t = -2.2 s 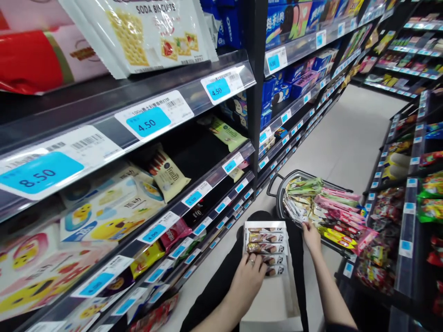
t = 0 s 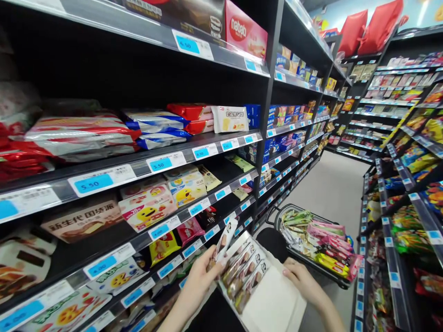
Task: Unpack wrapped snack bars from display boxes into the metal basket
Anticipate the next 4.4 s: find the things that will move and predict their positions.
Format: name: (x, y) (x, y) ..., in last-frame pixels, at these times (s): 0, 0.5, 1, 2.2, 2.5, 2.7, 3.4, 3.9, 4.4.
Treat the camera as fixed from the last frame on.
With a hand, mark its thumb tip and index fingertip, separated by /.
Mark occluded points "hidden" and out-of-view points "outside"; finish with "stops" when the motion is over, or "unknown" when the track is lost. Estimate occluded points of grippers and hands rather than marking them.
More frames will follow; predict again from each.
white cardboard display box: (260, 290) (246, 283) (254, 293) stops
white wrapped snack bar: (225, 240) (257, 248) (280, 267) (275, 281) (279, 286) (281, 288) (279, 289) (277, 301) (282, 298)
left hand: (229, 257)/(229, 257) (248, 264)/(254, 248) (272, 287)/(270, 266) (263, 286)/(266, 271) (264, 291)/(267, 275) (265, 291)/(270, 276) (264, 280)/(269, 282) (267, 297)/(277, 296) (269, 297)/(274, 285)
right hand: (279, 267)/(280, 282) (266, 274)/(260, 263) (286, 278)/(284, 278) (299, 287)/(299, 277) (303, 298)/(304, 279) (307, 304)/(305, 283) (301, 300)/(298, 289) (292, 292)/(290, 301) (302, 296)/(299, 302)

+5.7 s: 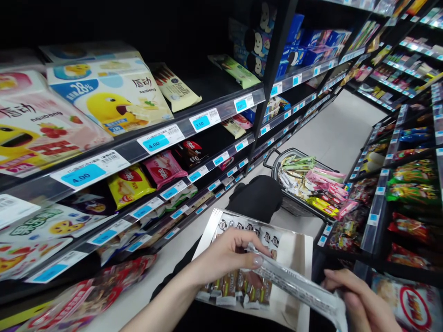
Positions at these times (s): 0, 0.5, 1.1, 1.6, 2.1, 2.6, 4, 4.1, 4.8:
white cardboard display box: (254, 269) (254, 269) (254, 269) (248, 266) (250, 258) (251, 264) (250, 269) stops
white wrapped snack bar: (298, 285) (294, 274) (301, 257) (316, 205) hidden hidden hidden hidden hidden
white wrapped snack bar: hidden hidden hidden hidden hidden hidden (289, 261) (290, 261) (262, 254)
left hand: (269, 265)/(271, 261) (266, 253)/(272, 244) (260, 234)/(271, 237) (267, 271)/(273, 253) (270, 268)/(271, 241) (264, 250)/(267, 250) (270, 263)/(278, 254) (270, 264)/(281, 256) (278, 286)/(279, 239)

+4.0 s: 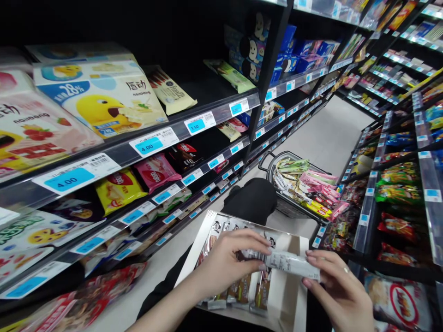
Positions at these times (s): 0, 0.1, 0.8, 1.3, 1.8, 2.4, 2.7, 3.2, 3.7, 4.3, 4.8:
white wrapped snack bar: (284, 263) (284, 263) (258, 257) (253, 248) (293, 267) (296, 272) (292, 270) (290, 278) (292, 280) (296, 284) (303, 275)
left hand: (265, 266)/(273, 256) (265, 267)/(276, 258) (273, 289)/(274, 241) (260, 267)/(251, 233) (263, 275)/(269, 258) (266, 268)/(271, 273) (264, 264)/(268, 268) (259, 284)/(275, 277) (270, 286)/(278, 267) (271, 267)/(271, 264) (265, 243)/(271, 253)
right hand: (307, 278)/(307, 264) (308, 276)/(308, 264) (289, 271)/(296, 245) (283, 279)/(281, 263) (329, 281)/(325, 269) (331, 283)/(328, 280) (307, 274)/(318, 277) (309, 271)/(315, 281) (316, 285)/(318, 289) (335, 290)/(329, 292) (332, 297)/(324, 282)

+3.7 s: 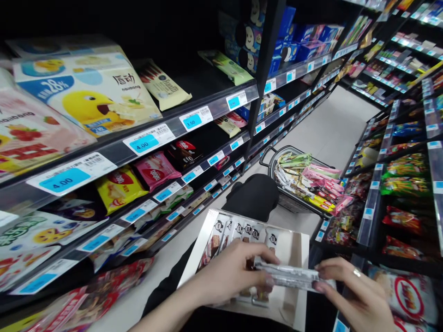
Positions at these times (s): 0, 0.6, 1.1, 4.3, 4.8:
white cardboard display box: (247, 269) (247, 269) (247, 269) hidden (250, 233)
white wrapped snack bar: (293, 277) (298, 281) (305, 272) (280, 173) hidden
left hand: (271, 283)/(279, 264) (272, 264)/(272, 261) (264, 241)/(272, 251) unknown
right hand: (318, 282)/(320, 285) (337, 287)/(332, 289) (335, 294)/(326, 278) (278, 183)/(280, 180) (283, 177)/(287, 177)

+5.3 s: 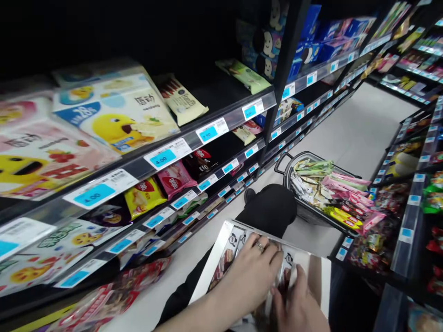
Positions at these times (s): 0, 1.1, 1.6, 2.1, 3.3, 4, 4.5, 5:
white cardboard display box: (263, 281) (264, 296) stops
white wrapped snack bar: hidden (294, 327) (312, 299) (310, 288) (302, 298) (325, 313) (316, 308) (317, 321)
left hand: (277, 271)/(282, 256) outside/(306, 312) (286, 298)/(285, 270) (283, 287)/(291, 276) (276, 296)/(271, 245) (277, 303)/(284, 294) (277, 287)/(286, 298) (283, 311)/(301, 312)

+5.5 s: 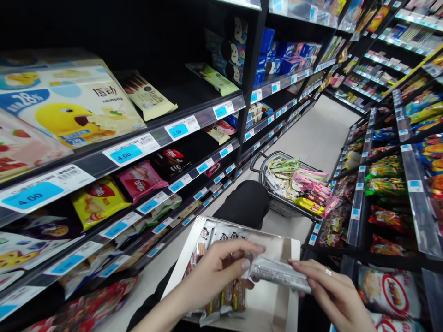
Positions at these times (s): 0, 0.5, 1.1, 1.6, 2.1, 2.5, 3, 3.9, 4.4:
white wrapped snack bar: (277, 273) (268, 270) (274, 278) (270, 302) (298, 256) (304, 206) (293, 199) hidden hidden
white wrapped snack bar: hidden hidden hidden hidden hidden hidden hidden (267, 268) (253, 262)
left hand: (253, 268)/(264, 256) (251, 278)/(254, 260) (250, 268)/(246, 261) (259, 299)/(266, 290) (247, 254)/(259, 263) (249, 256)/(251, 251) (257, 260)/(249, 244) (250, 260)/(250, 226) (254, 260)/(264, 239)
right hand: (307, 280)/(292, 270) (306, 281)/(291, 263) (301, 281)/(294, 277) (284, 302)/(285, 306) (327, 268)/(322, 272) (316, 199)/(317, 203) (297, 193)/(301, 192) (275, 289)/(277, 266) unknown

